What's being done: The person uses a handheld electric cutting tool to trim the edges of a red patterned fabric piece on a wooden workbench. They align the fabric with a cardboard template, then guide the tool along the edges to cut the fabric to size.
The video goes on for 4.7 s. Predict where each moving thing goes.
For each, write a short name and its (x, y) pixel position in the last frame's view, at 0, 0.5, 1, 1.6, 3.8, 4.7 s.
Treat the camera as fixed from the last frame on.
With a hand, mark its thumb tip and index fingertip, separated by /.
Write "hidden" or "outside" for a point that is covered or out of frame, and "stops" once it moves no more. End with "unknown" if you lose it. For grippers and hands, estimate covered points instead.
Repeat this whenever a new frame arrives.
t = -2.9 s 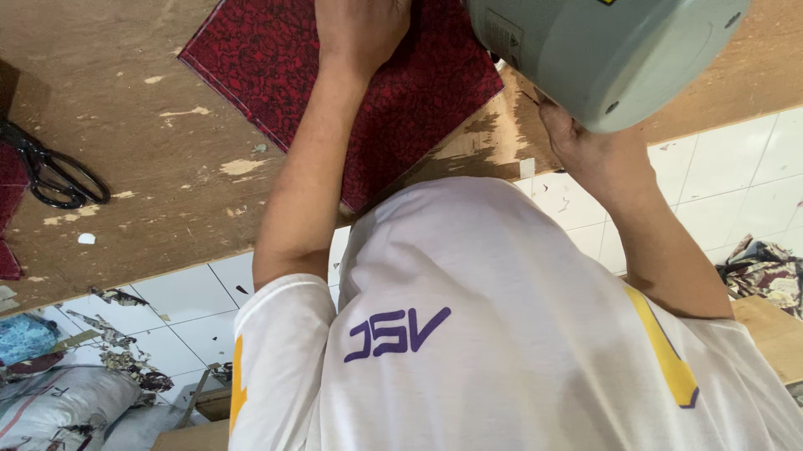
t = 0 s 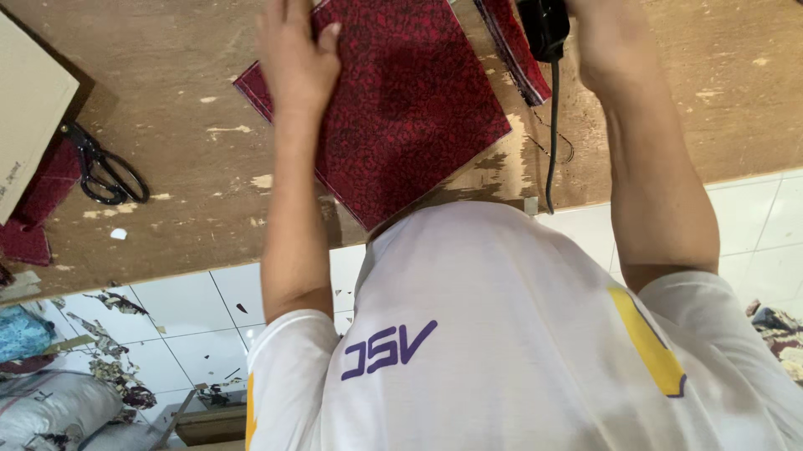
square fabric stack, red patterned with floral underside: (383, 100) (370, 108) (301, 118) (296, 109) (286, 142) (265, 131)
electric fabric cutter: hidden (549, 29) (549, 29) outside (415, 70) (415, 70)
narrow red fabric offcut strip: (514, 53) (577, 15) hidden hidden hidden hidden
left hand: (338, 26)/outside (287, 68)/(264, 67) (240, 160)/(222, 172) (238, 167)/(220, 171) (198, 179)/(157, 154) (213, 90)/(187, 58)

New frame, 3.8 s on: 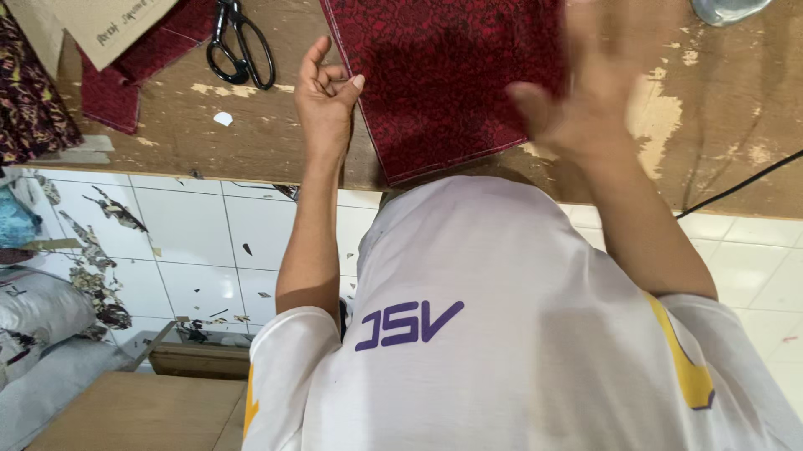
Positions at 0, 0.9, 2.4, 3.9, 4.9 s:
square fabric stack, red patterned with floral underside: (445, 69) (451, 47) (485, 21) (450, 153) (450, 153)
square cardboard template marked 2X: (115, 23) (115, 23) (115, 23) (482, 59) (467, 71)
left hand: (361, 80)/(325, 39) outside outside (377, 73)/(369, 39) (370, 70)/(363, 41)
right hand: (515, 90)/(569, 0) (516, 122)/(500, 81) (478, 32)/outside (568, 83)/(580, 48) (553, 84)/(564, 57)

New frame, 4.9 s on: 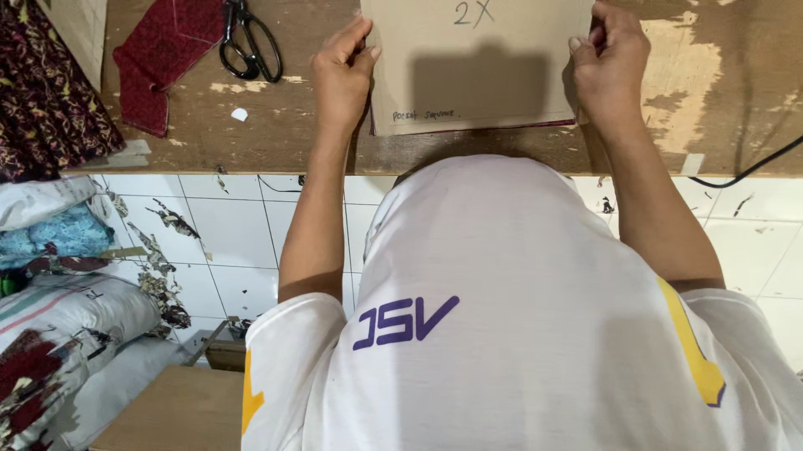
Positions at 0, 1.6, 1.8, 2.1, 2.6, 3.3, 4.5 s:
square fabric stack, red patterned with floral underside: (527, 125) (486, 16) (503, 2) outside outside outside outside
square cardboard template marked 2X: (474, 38) (219, 5) stops
left hand: (375, 51)/(367, 21) (389, 75)/(364, 65) (417, 54)/(378, 52) (416, 37)/(392, 32) (616, 63)/(607, 38) outside outside

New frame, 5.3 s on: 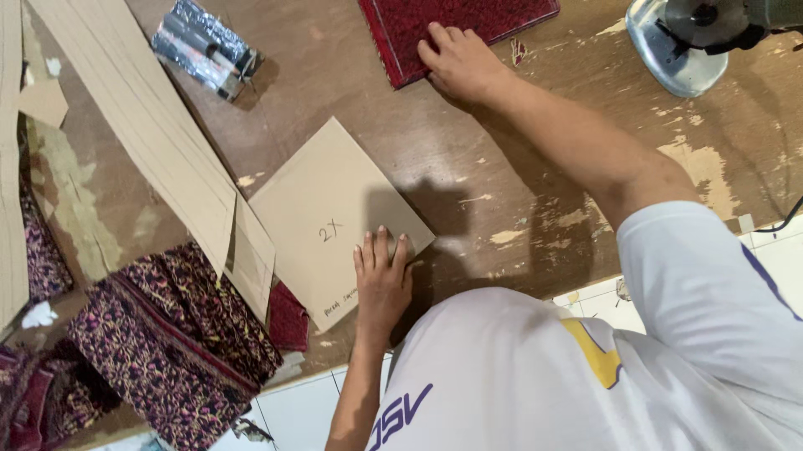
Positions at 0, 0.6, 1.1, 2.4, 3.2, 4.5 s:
red patterned fabric with chalk outline: (452, 23) (445, 23) (497, 184) (520, 199) (526, 185) (532, 192)
left hand: (411, 267)/(403, 235) (380, 252)/(372, 222) (429, 257)/(424, 232) (512, 219)/(495, 190) (514, 216)/(496, 187) (538, 199)/(521, 169)
right hand: (432, 77)/(420, 41) (439, 74)/(431, 58) (496, 284)/(480, 263) (617, 218)/(622, 197) (596, 197)/(616, 160) (619, 136)/(613, 128)

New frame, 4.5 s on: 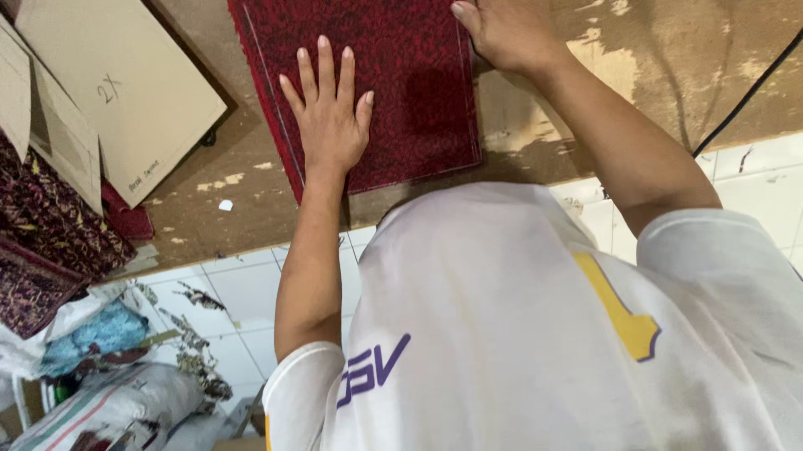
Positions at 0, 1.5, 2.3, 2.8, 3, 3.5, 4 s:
square cardboard template marked 2X: (119, 88) (119, 88) (119, 88) (130, 82) (177, 86) (377, 79) (388, 81)
red patterned fabric with chalk outline: (370, 81) (348, 86) (364, 71) stops
left hand: (370, 90)/(347, 46) (408, 171)/(417, 125) (186, 154)/(203, 148) (167, 126)/(171, 123) (230, 133)/(231, 134) (339, 165)/(325, 157) (324, 170)/(317, 171)
right hand: (457, 10)/outside (448, 144)/(452, 111) (385, 76)/(386, 7) (386, 48)/outside (372, 49)/(365, 3) (454, 64)/outside (469, 63)/(480, 8)

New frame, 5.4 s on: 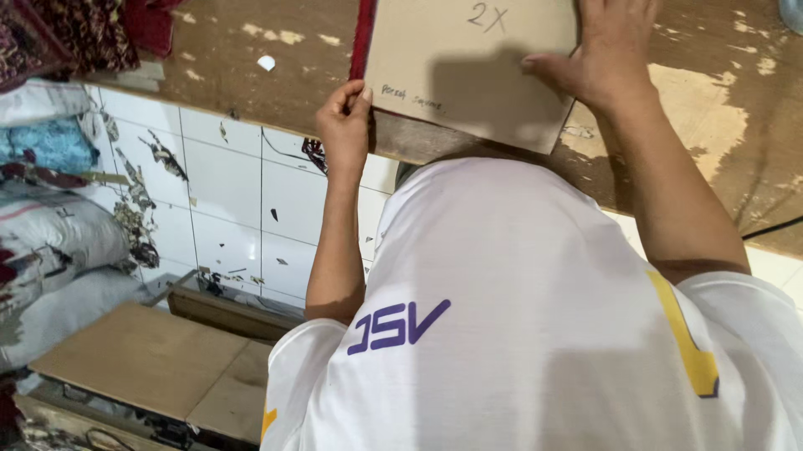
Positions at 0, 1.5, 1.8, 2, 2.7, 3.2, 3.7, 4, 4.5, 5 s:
square cardboard template marked 2X: (479, 44) (496, 8) outside outside outside (503, 4) outside (499, 29) (484, 25) (480, 24)
red patterned fabric with chalk outline: (361, 40) outside outside outside outside outside outside outside (601, 84) (600, 82)
left hand: (366, 93)/(365, 86) (391, 108)/(332, 91) (364, 22)/outside outside (402, 74)/(396, 56) (405, 68)/(401, 60) (409, 59)/(398, 39) (405, 71)/(399, 49) (402, 82)/(399, 54) (400, 76)/(401, 51)

